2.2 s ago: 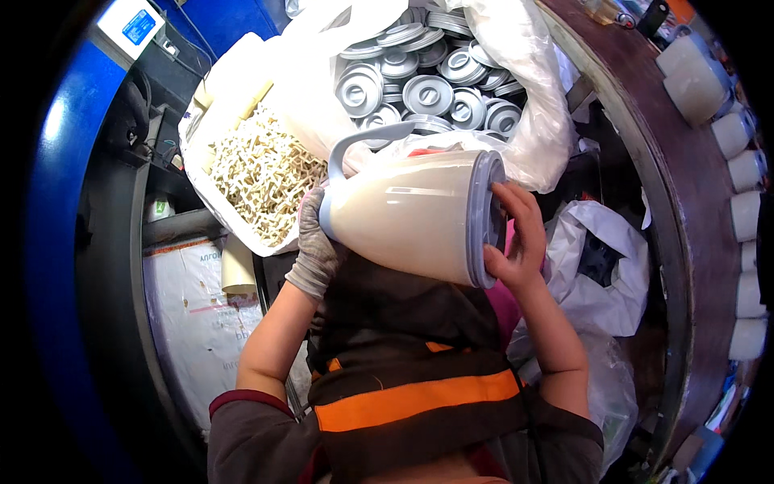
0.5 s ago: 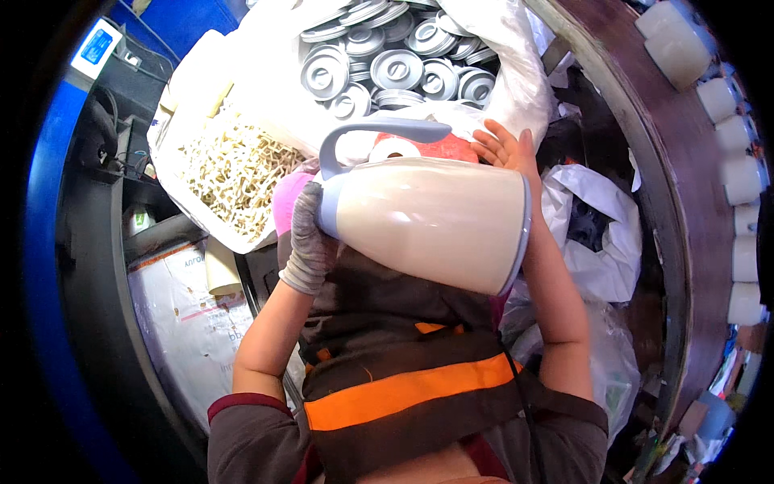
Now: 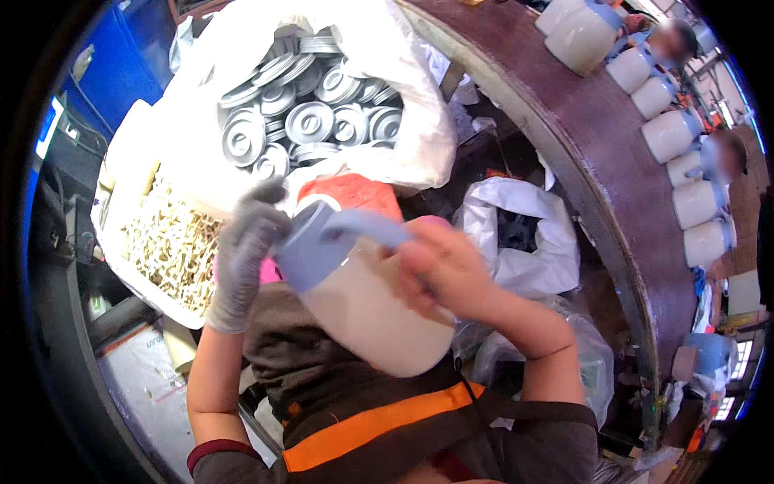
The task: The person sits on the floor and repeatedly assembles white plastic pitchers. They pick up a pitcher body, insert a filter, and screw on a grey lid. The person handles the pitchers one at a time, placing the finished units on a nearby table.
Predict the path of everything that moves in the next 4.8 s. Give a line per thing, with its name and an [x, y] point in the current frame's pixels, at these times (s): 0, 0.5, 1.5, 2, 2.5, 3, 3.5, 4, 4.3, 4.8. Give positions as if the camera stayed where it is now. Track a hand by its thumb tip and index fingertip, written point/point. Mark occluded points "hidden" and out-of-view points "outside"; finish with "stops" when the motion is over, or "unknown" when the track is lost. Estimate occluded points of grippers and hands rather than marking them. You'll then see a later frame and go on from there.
cream pitcher with grey handle: [369, 296] [647, 133] hidden hidden hidden hidden hidden hidden hidden hidden
cream pitcher body: [180, 347] [180, 347] [157, 305] [323, 351] [331, 353] [392, 336] [385, 344] [365, 349] [360, 352] [358, 355]
grey pitcher top with spout and handle: hidden hidden hidden hidden hidden hidden hidden [496, 275] [369, 260] [361, 278]
thin cream plastic strip: hidden hidden [171, 283] [307, 330] hidden hidden hidden hidden hidden hidden
left hand: [273, 220]/[286, 225] [155, 333]/[144, 338] [146, 312]/[151, 295] [294, 319]/[294, 301] [149, 237]/[135, 236] [329, 277]/[346, 279] [352, 287]/[363, 284] [350, 295]/[376, 279] [323, 265]/[358, 266] [316, 281]/[355, 274]
right hand: [421, 236]/[405, 251] [674, 130]/[676, 129] [267, 314]/[249, 252] [350, 359]/[323, 274] [353, 344]/[352, 295] [481, 354]/[477, 360] [491, 417]/[488, 407] [525, 296]/[528, 274] [419, 260]/[408, 250] [404, 271]/[396, 261]

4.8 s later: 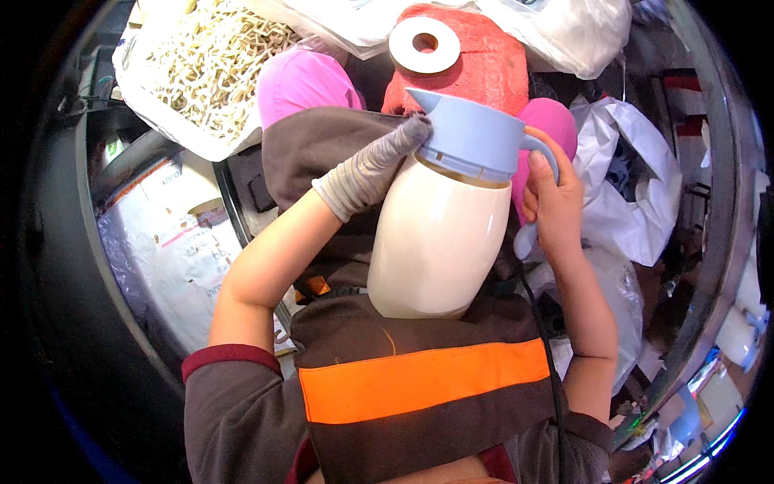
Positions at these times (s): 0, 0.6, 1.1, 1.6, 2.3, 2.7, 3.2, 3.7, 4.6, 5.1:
cream pitcher body: [438, 240] [443, 250] [451, 252] [447, 237] [447, 236] [450, 246] [450, 259] [466, 249] [489, 64] [483, 63]
grey pitcher top with spout and handle: [472, 137] [459, 148] [478, 145] [500, 125] [490, 129] [480, 147] [488, 164] [528, 170] [534, 36] outside
white ring-shaped block: [424, 45] [424, 45] [424, 45] [424, 45] [424, 45] [424, 45] [424, 45] [441, 45] outside hidden
left hand: [422, 117]/[466, 129] [456, 159]/[472, 139] [467, 135]/[483, 139] [433, 96]/[480, 129] [433, 95]/[479, 127] [464, 132]/[484, 134] [490, 184]/[493, 146] [460, 64]/[451, 19] [534, 8]/outside unknown
right hand: [534, 154]/[524, 136] [520, 164]/[516, 146] [554, 143]/[538, 130] [571, 147]/[548, 136] [559, 147]/[540, 136] [545, 160]/[533, 144] [543, 172]/[527, 186] [591, 186]/[591, 223] [553, 62]/[556, 38] [542, 71]/[558, 62]

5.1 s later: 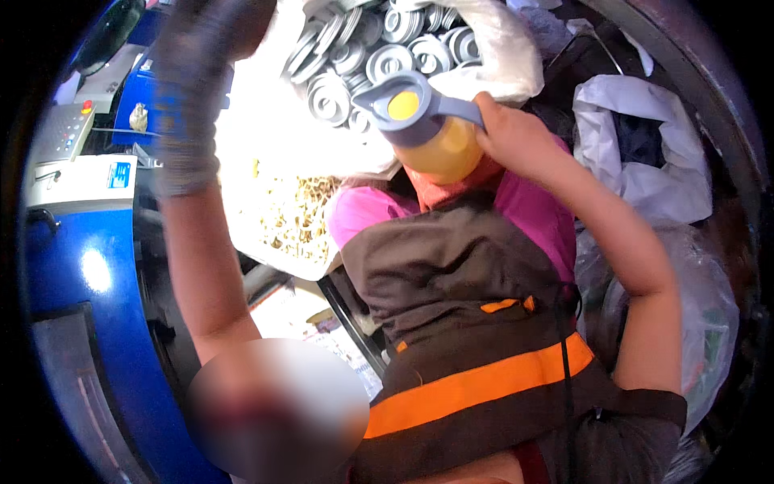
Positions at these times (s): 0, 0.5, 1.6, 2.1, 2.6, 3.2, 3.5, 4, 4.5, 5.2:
cream pitcher body: [440, 152] [437, 160] [384, 207] [386, 185] [366, 169] [394, 208] [386, 189] [394, 199] [399, 184] hidden
grey pitcher top with spout and handle: [409, 109] [445, 117] [332, 211] [311, 213] [311, 218] [347, 220] [309, 224] [300, 229] [327, 220] hidden
round grey base lid: hidden hidden hidden [435, 101] [443, 103] [450, 183] [476, 145] [498, 168] [483, 151] hidden
white ring-shaped block: [246, 24] [406, 86] [419, 156] stops
left hand: [289, 22]/outside [428, 95]/[406, 48] [319, 197]/[344, 191] [293, 210]/[315, 196] [291, 212]/[307, 195] [329, 208]/[345, 195] [291, 219]/[312, 198] [276, 242]/[298, 215] [303, 220]/[329, 198] [284, 246]/[279, 237]
right hand: [482, 127]/[490, 109] [477, 126]/[488, 109] [421, 95]/[417, 85] [449, 141]/[436, 128] [444, 112]/[441, 88] [465, 211]/[446, 149] [467, 158]/[457, 137] [470, 135]/[463, 146] [473, 109]/[454, 95] unknown

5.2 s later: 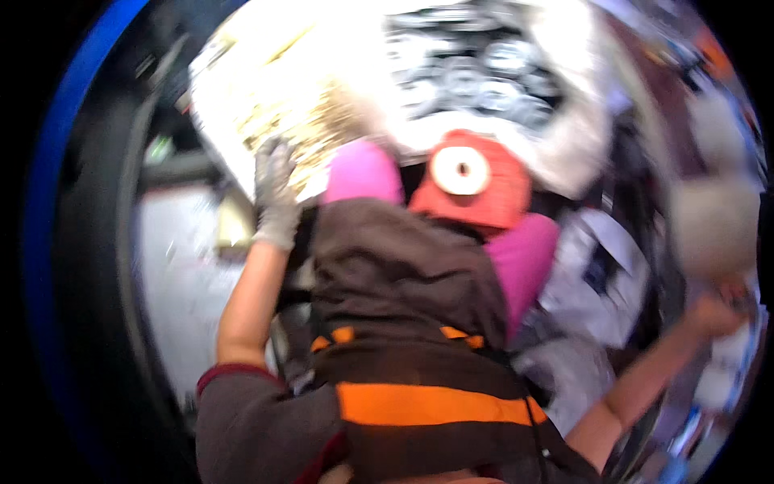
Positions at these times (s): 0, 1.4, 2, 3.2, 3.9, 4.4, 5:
cream pitcher body: [233, 224] [431, 255] [420, 283] [376, 292] [397, 294] [416, 304] [425, 298]
grey pitcher top with spout and handle: hidden hidden hidden hidden [474, 306] [469, 234] [495, 215]
left hand: [281, 151]/[280, 138] [402, 184]/[411, 181] [295, 104]/[272, 94] [456, 223]/[461, 226] [457, 204]/[480, 206] [409, 173]/[464, 195] [417, 166]/[468, 204]
right hand: [702, 252]/[711, 256] [461, 293]/[483, 196] [460, 284]/[478, 242] [490, 410]/[495, 412] [551, 297]/[536, 286] [538, 280]/[547, 258] [545, 231]/[543, 208]

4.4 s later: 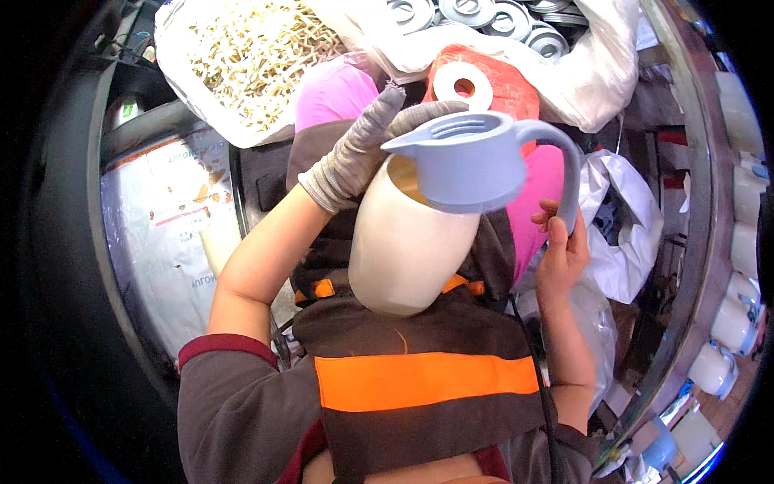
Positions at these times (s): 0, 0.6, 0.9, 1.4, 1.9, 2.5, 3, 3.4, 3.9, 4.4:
cream pitcher body: [409, 240] [414, 230] [414, 230] [413, 235] [413, 248] [450, 252] [531, 121] [503, 115] [502, 112] [494, 117]
grey pitcher top with spout and handle: [469, 160] [505, 136] [456, 131] [449, 140] [434, 156] [510, 195] [568, 83] [554, 104] [512, 58] [535, 98]
white ring-shaped block: [462, 87] [462, 87] [462, 87] [462, 87] [462, 87] [469, 93] outside [557, 48] [555, 53] [553, 58]
left hand: [392, 78]/[466, 110] [403, 72]/[471, 123] [384, 84]/[440, 118] [405, 106]/[445, 125] [426, 160]/[437, 146] [493, 93]/[483, 70] outside [578, 81]/[591, 32] unknown
right hand: [552, 220]/[562, 194] [570, 162]/[565, 133] [519, 145]/[506, 134] [506, 152]/[499, 139] [488, 169]/[484, 154] [574, 222]/[567, 253] [600, 131]/[587, 114] [553, 110]/[555, 86] [543, 131]/[555, 126] [538, 136]/[549, 125]

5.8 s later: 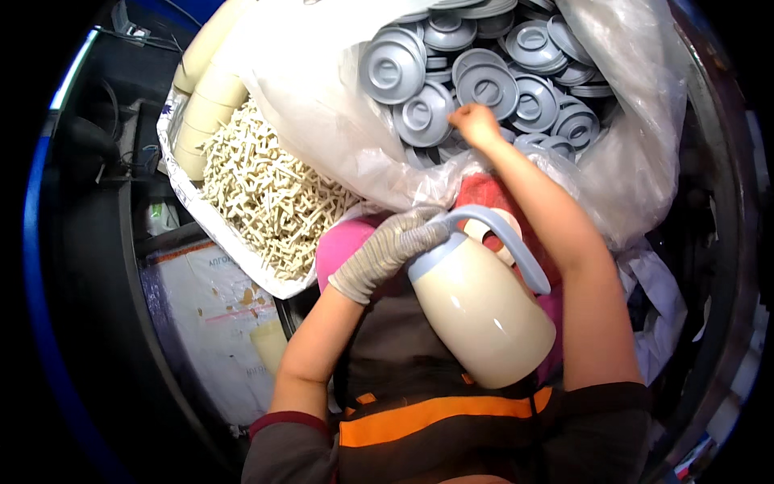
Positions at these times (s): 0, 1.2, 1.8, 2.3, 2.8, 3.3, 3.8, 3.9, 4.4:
cream pitcher body: [486, 315] [430, 197] [477, 306] [497, 363] [481, 367] [487, 336] [482, 352] [493, 358] [648, 431]
grey pitcher top with spout and handle: [435, 246] [311, 179] [361, 264] [384, 397] [340, 345] [380, 339] [376, 334] [404, 358] hidden
round grey base lid: hidden [565, 96] [576, 338] [579, 333] [568, 360] [561, 335] [558, 353] [560, 356] hidden
left hand: [446, 226]/[461, 219] [300, 211]/[337, 187] [347, 246]/[376, 228] [372, 416]/[383, 344] [318, 359]/[348, 297] [362, 349]/[385, 292] [362, 337]/[390, 287] [387, 371]/[413, 319] [526, 342]/[555, 268]
right hand: [446, 118]/[456, 116] [571, 99]/[569, 82] [562, 363]/[605, 303] [582, 313]/[557, 287] [554, 366]/[555, 318] [551, 319]/[535, 298] [542, 358]/[545, 317] [559, 330]/[529, 336] unknown

